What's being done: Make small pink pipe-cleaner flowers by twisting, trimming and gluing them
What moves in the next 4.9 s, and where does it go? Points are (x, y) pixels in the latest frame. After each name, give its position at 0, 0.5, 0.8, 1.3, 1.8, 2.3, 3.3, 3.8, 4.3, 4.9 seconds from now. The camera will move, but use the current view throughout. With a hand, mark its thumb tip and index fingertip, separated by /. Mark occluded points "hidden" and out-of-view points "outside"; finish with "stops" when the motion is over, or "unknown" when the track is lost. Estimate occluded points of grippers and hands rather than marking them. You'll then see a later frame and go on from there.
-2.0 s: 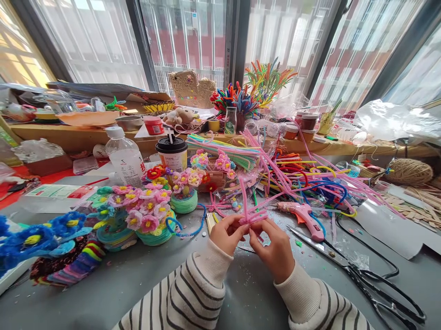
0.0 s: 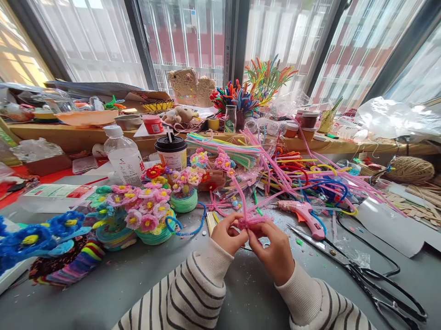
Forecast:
left hand: (248, 232)/(248, 221) (249, 230)/(246, 221) (249, 225)/(245, 217) (247, 218)/(242, 219) stops
right hand: (252, 233)/(247, 232) (252, 231)/(247, 230) (252, 228)/(248, 226) (253, 226)/(251, 223) (262, 221)/(259, 218) (259, 225)/(260, 220) (259, 227)/(257, 218) (258, 228)/(253, 222) (258, 229)/(252, 227) (260, 226)/(253, 217)

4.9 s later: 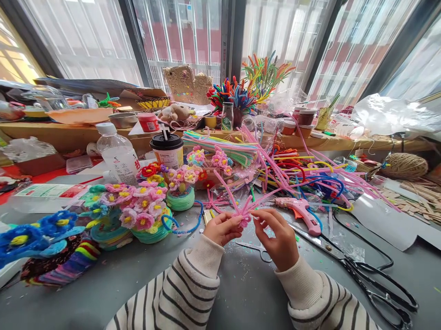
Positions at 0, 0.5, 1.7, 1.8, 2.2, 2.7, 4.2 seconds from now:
right hand: (257, 223)/(249, 214) (254, 226)/(247, 221) (252, 229)/(248, 226) (251, 230)/(249, 227) (255, 225)/(249, 219) (253, 222)/(249, 218) (249, 226)/(249, 227)

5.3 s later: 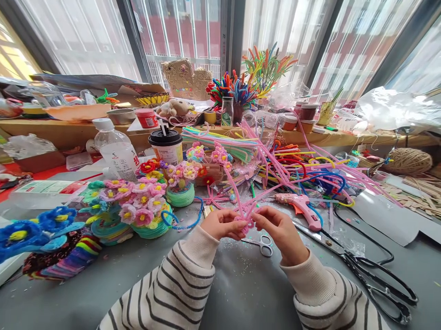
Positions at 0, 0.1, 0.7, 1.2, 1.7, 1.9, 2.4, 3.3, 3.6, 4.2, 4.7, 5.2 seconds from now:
left hand: (249, 224)/(243, 222) (251, 228)/(244, 227) (245, 219)/(241, 223) (247, 216)/(238, 216) (250, 218)/(241, 219) (248, 220)/(242, 220) (245, 222)/(249, 225) (249, 218)/(239, 218) (247, 218)/(239, 218) (243, 212)/(237, 212) (251, 219)/(244, 217) (253, 241)/(245, 221)

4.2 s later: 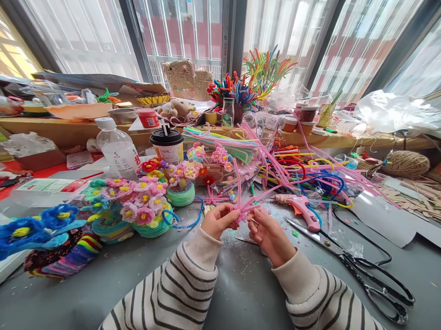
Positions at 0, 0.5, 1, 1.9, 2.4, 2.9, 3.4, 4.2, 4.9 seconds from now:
pink pipe-cleaner flower: (240, 214) (243, 214) (247, 228) (245, 217) (246, 219) (245, 218) stops
left hand: (243, 212)/(237, 212) (251, 219)/(244, 217) (253, 240)/(244, 221) (246, 215)/(237, 215) stops
right hand: (255, 212)/(251, 212) (255, 213)/(255, 216) (255, 216)/(256, 222) (257, 215)/(253, 215) (253, 218)/(254, 216) (254, 221)/(247, 218) (253, 224)/(242, 220) (251, 218)/(248, 220) (253, 224)/(244, 218)

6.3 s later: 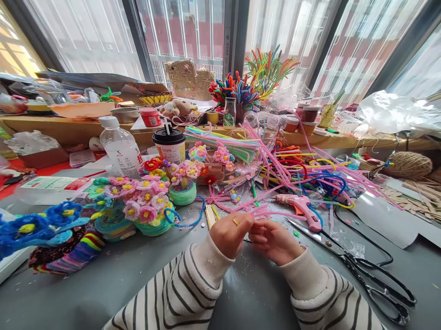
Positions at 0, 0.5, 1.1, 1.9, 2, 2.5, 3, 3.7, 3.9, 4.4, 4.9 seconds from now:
pink pipe-cleaner flower: (256, 214) (244, 213) (244, 214) (246, 212) (246, 212) (247, 214) (248, 216) (250, 216) (249, 217) (243, 212) (250, 225)
left hand: (248, 224)/(254, 225) (245, 215)/(232, 208) (245, 216)/(237, 212) (247, 215)/(235, 208) (246, 214)/(233, 206) (247, 214)/(228, 206) (247, 216)/(225, 210) (249, 216)/(231, 208) (249, 214)/(236, 207) (250, 217)/(234, 206) (253, 226)/(238, 215)
right hand: (253, 222)/(257, 230) (252, 223)/(247, 216) (250, 224)/(247, 224) (254, 217)/(255, 222) (254, 215)/(255, 222) (252, 217)/(254, 221) (254, 215)/(251, 220) (257, 211)/(254, 216) (258, 211)/(255, 209) (258, 211)/(253, 210) (260, 212)/(253, 213)

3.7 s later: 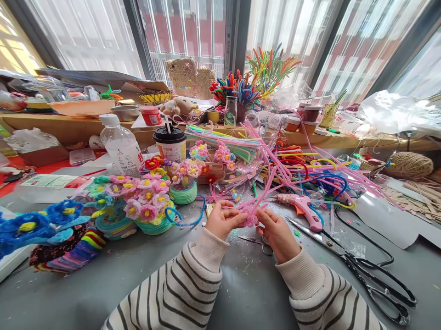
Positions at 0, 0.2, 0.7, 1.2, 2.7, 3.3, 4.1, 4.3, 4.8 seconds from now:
pink pipe-cleaner flower: (251, 215) (250, 216) (244, 212) (251, 225) (247, 212) stops
left hand: (250, 215)/(232, 207) (250, 213)/(237, 206) (251, 217)/(235, 205) (254, 225)/(239, 214) (247, 212)/(233, 205) (248, 213)/(233, 206) (243, 215)/(231, 207) (245, 216)/(230, 209) (249, 217)/(231, 208)
right hand: (258, 211)/(255, 215) (259, 211)/(256, 209) (259, 211)/(254, 210) (261, 211)/(254, 212) (256, 218)/(255, 214) (256, 223)/(248, 219) (259, 219)/(251, 212) (259, 222)/(250, 217) (255, 222)/(252, 221)

